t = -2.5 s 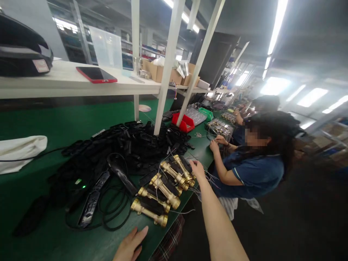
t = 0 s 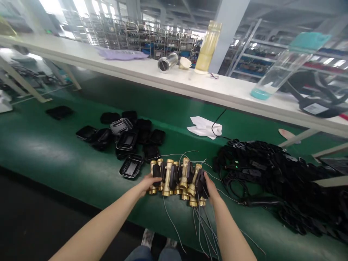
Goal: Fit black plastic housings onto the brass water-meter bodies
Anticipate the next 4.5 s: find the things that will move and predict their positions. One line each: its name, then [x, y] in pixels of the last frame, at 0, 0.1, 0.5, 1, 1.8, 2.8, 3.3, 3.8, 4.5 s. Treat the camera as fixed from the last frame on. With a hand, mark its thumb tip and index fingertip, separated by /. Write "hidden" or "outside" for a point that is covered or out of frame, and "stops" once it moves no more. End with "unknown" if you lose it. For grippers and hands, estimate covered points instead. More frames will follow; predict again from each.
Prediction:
black plastic housing: [131, 167] [131, 167] [131, 167] [117, 166] [95, 163] [80, 158] [76, 157] [69, 160] [75, 167]
brass water-meter body: [153, 177] [152, 176] [151, 176] [144, 167] [135, 173] [105, 168] [91, 169] [90, 173] [80, 162]
left hand: [161, 178]/[160, 175] [155, 180]/[154, 173] [130, 185]/[133, 172] [113, 177]/[116, 174] [90, 161]/[95, 167] [77, 152]/[84, 159] [73, 151]/[79, 157] [75, 148]/[78, 155] [93, 154]/[94, 160]

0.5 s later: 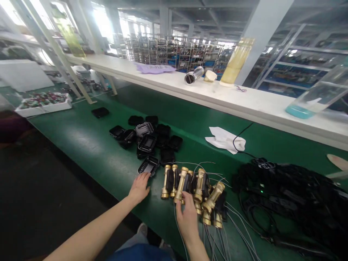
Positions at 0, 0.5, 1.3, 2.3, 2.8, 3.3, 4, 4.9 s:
black plastic housing: [148, 167] [137, 165] [121, 159] [111, 153] [108, 151] [103, 153] [106, 159] [110, 149]
brass water-meter body: [166, 181] [160, 171] [152, 175] [128, 165] [118, 164] [117, 167] [111, 157] [109, 167]
left hand: [146, 186]/[150, 173] [133, 175]/[136, 172] [119, 157]/[121, 163] [109, 148]/[113, 154] [107, 146]/[110, 151] [109, 144]/[110, 150] [121, 151]/[120, 156] [115, 151]/[113, 158]
right hand: [180, 200]/[180, 192] [153, 185]/[160, 174] [155, 175]/[157, 176] [125, 173]/[134, 170] [127, 164]/[132, 165] [122, 163]/[120, 167] [111, 159]/[116, 160] [121, 162]/[113, 165]

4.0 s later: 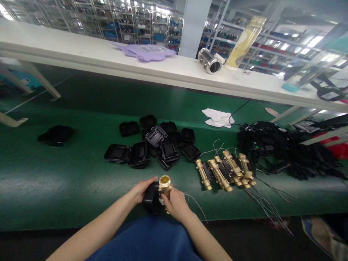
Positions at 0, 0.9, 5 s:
black plastic housing: [152, 197] [163, 184] [43, 185]
brass water-meter body: [165, 191] [167, 202] [56, 191]
left hand: [159, 176]/[159, 182] [168, 183]/[164, 191] [30, 188]/[36, 187]
right hand: [164, 194]/[165, 190] [166, 188]/[163, 197] unknown

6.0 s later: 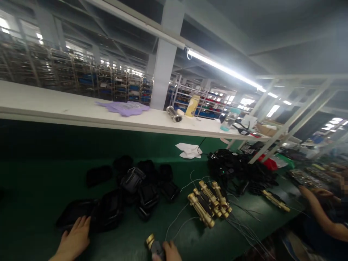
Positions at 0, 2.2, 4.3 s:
black plastic housing: [77, 213] outside [150, 247]
brass water-meter body: [155, 248] [148, 252] outside
left hand: [80, 234]/[91, 215] [145, 237]/[143, 246] [156, 232]/[153, 241]
right hand: [156, 252]/[159, 250] [149, 260]/[149, 253] [157, 246]/[151, 253]

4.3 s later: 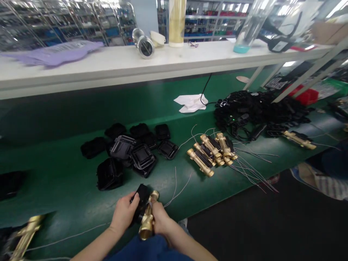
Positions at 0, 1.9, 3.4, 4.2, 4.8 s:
black plastic housing: [141, 202] [8, 223] stops
brass water-meter body: [148, 215] [31, 222] stops
black plastic housing: [110, 173] [110, 173] [117, 209] [131, 214] [133, 215]
brass water-meter body: [199, 163] [189, 168] [163, 206] [151, 212] [151, 211]
left hand: [141, 194]/[142, 198] [46, 206]/[35, 197] [93, 214]/[109, 207] [126, 215]/[131, 215] [130, 216]/[126, 220]
right hand: [153, 196]/[146, 203] [185, 179]/[188, 170] [153, 196]/[155, 201] [148, 198]/[144, 204] [155, 197]/[154, 199]

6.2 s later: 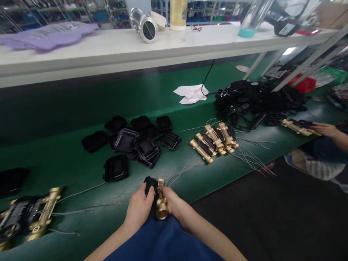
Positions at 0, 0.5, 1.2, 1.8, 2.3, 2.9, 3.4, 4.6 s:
black plastic housing: [151, 188] [155, 186] [92, 196] [43, 204] stops
brass water-meter body: [162, 199] [166, 197] [106, 200] [63, 202] stops
black plastic housing: [116, 168] [116, 168] [116, 168] [116, 168] [116, 167] [118, 190] [133, 197] [152, 189]
brass water-meter body: [202, 151] [202, 151] [202, 151] [198, 151] [189, 166] [168, 178] [170, 191] [162, 202]
right hand: [158, 185]/[155, 189] [162, 184]/[159, 190] [142, 199]/[138, 201] [201, 151]/[204, 144] [186, 167]/[190, 159] [162, 177]/[166, 171] [161, 182]/[161, 187] [162, 186]/[157, 195]

